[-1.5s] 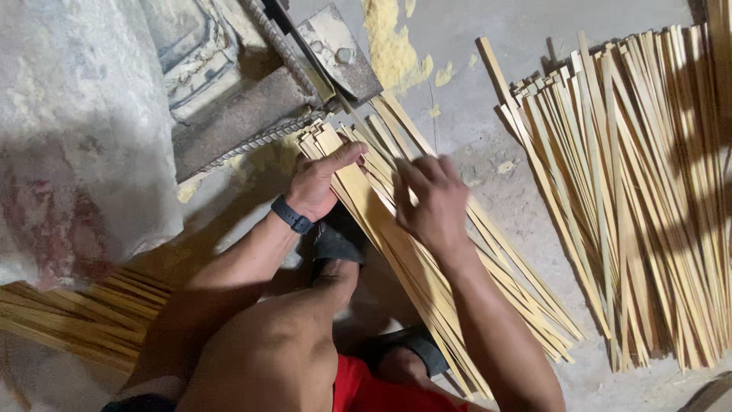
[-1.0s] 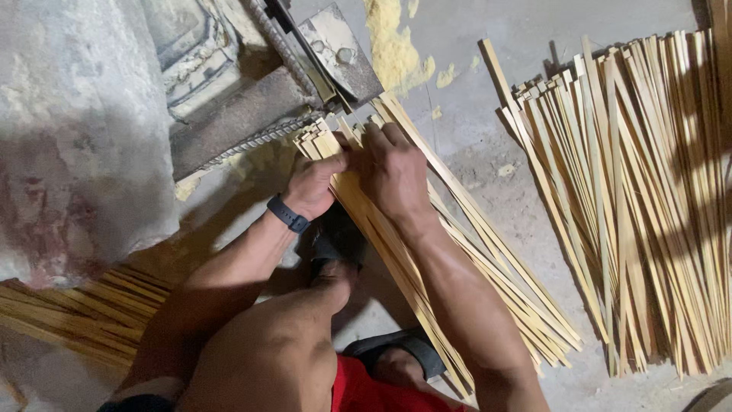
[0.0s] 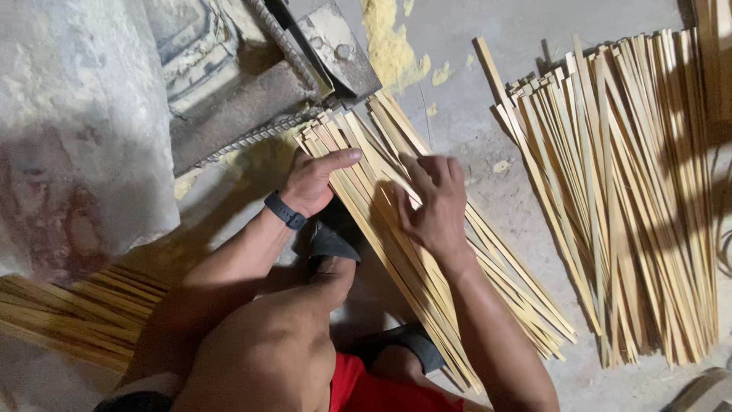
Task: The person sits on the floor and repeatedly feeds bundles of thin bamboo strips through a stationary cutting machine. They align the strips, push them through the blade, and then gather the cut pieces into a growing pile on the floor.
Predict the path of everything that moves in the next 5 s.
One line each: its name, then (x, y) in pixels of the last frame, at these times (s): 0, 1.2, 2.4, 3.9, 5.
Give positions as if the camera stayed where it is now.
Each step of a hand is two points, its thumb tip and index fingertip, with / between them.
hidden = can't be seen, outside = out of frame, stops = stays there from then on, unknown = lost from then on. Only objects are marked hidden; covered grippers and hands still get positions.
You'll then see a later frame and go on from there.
right hand: (400, 183)/(407, 159) (394, 160)/(388, 149) (397, 159)/(388, 137) (372, 146)/(367, 140) (390, 191)/(389, 171)

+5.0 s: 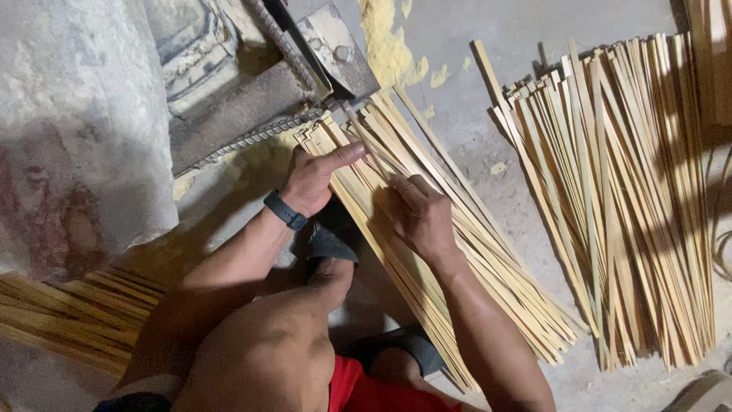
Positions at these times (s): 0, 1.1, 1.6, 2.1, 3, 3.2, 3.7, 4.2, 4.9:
bundle of thin bamboo strips: (391, 250) (385, 247) (357, 265) (334, 261) (347, 253) (343, 253) (369, 257) (382, 248) (387, 246)
left hand: (355, 152)/(360, 147) (334, 165)/(342, 148) (313, 157)/(323, 142) (297, 162)/(303, 150) (311, 168)/(312, 151) (304, 165)/(304, 140) (319, 173)/(317, 148) (339, 156)/(339, 139) (350, 149)/(353, 134)
right hand: (386, 191)/(385, 171) (363, 154)/(362, 135) (351, 218)/(361, 189) unknown

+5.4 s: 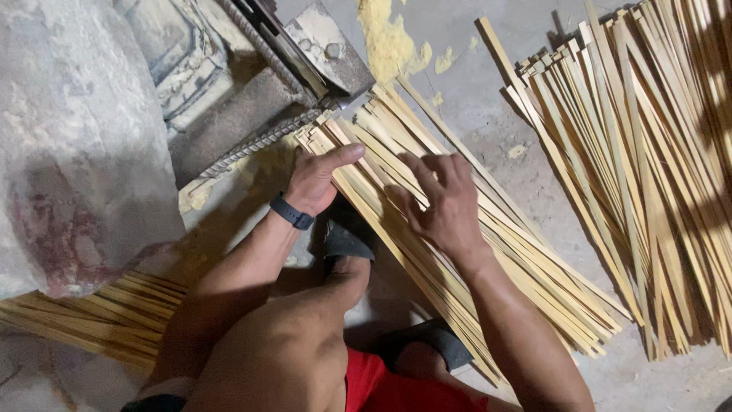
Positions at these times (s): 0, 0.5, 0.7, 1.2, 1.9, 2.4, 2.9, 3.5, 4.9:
left hand: (355, 154)/(356, 137) (346, 155)/(347, 139) (343, 152)/(342, 151) (355, 147)/(357, 135) (354, 152)/(359, 133) (347, 143)/(347, 130) (352, 152)/(351, 128) (352, 153)/(356, 145) (352, 148)/(351, 130)
right hand: (402, 184)/(407, 155) (391, 153)/(386, 143) (349, 131)/(360, 135) (388, 173)/(393, 153) (398, 179)/(393, 164) (366, 153)/(365, 117) (383, 148)/(376, 129) (399, 189)/(396, 181) (375, 145)/(371, 133)

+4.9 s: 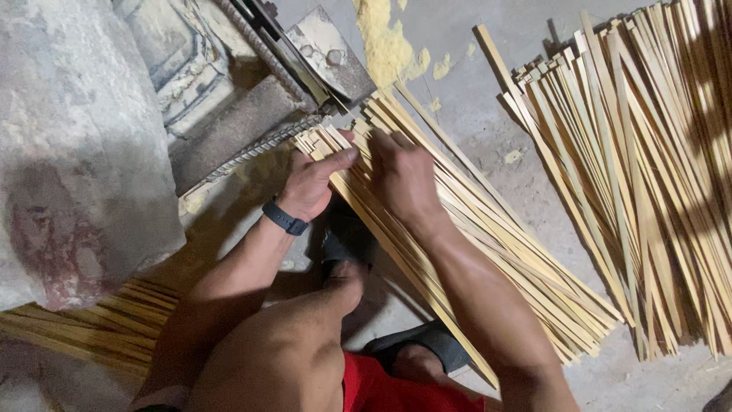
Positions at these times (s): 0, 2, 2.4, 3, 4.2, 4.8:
bundle of thin bamboo strips: (396, 252) hidden (347, 260) (353, 271) (400, 250) (399, 251)
small loose pile of bamboo strips: (480, 227) (480, 227) (480, 227) (473, 277) (479, 245) (479, 245)

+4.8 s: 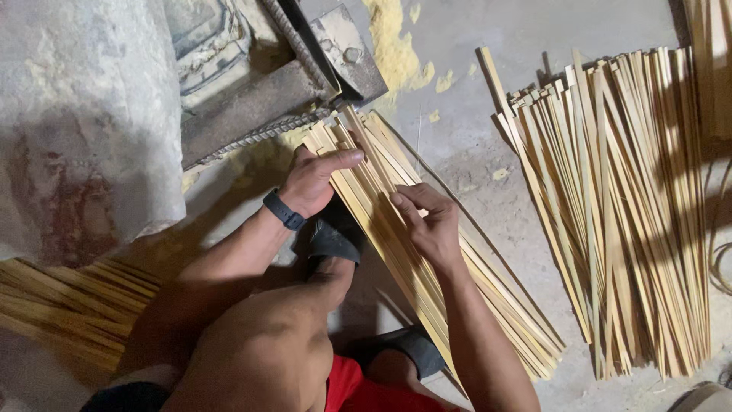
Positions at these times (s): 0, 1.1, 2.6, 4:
left hand: (355, 158)/(359, 149) (348, 153)/(352, 140) (362, 157)/(361, 147) (355, 159)/(357, 134)
right hand: (395, 198)/(393, 192) (377, 147)/(373, 136) (388, 162)/(383, 139) (387, 158)/(383, 147)

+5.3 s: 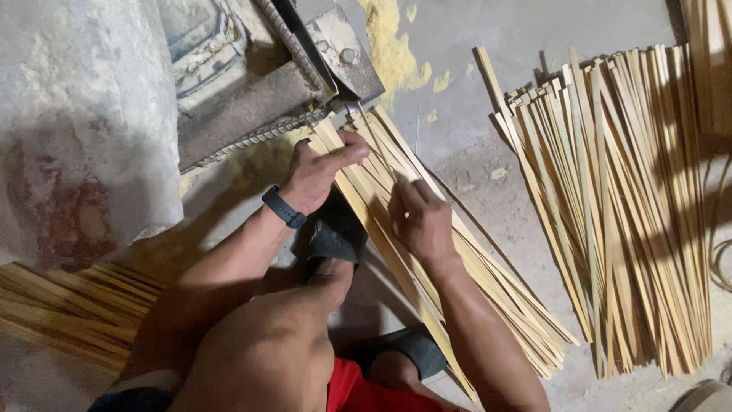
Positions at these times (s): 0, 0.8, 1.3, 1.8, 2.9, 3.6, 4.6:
right hand: (392, 193)/(392, 173) (398, 176)/(395, 164) (394, 173)/(398, 151) (376, 148)/(372, 130) (392, 205)/(395, 191) (392, 167)/(397, 149) (384, 188)/(394, 167)

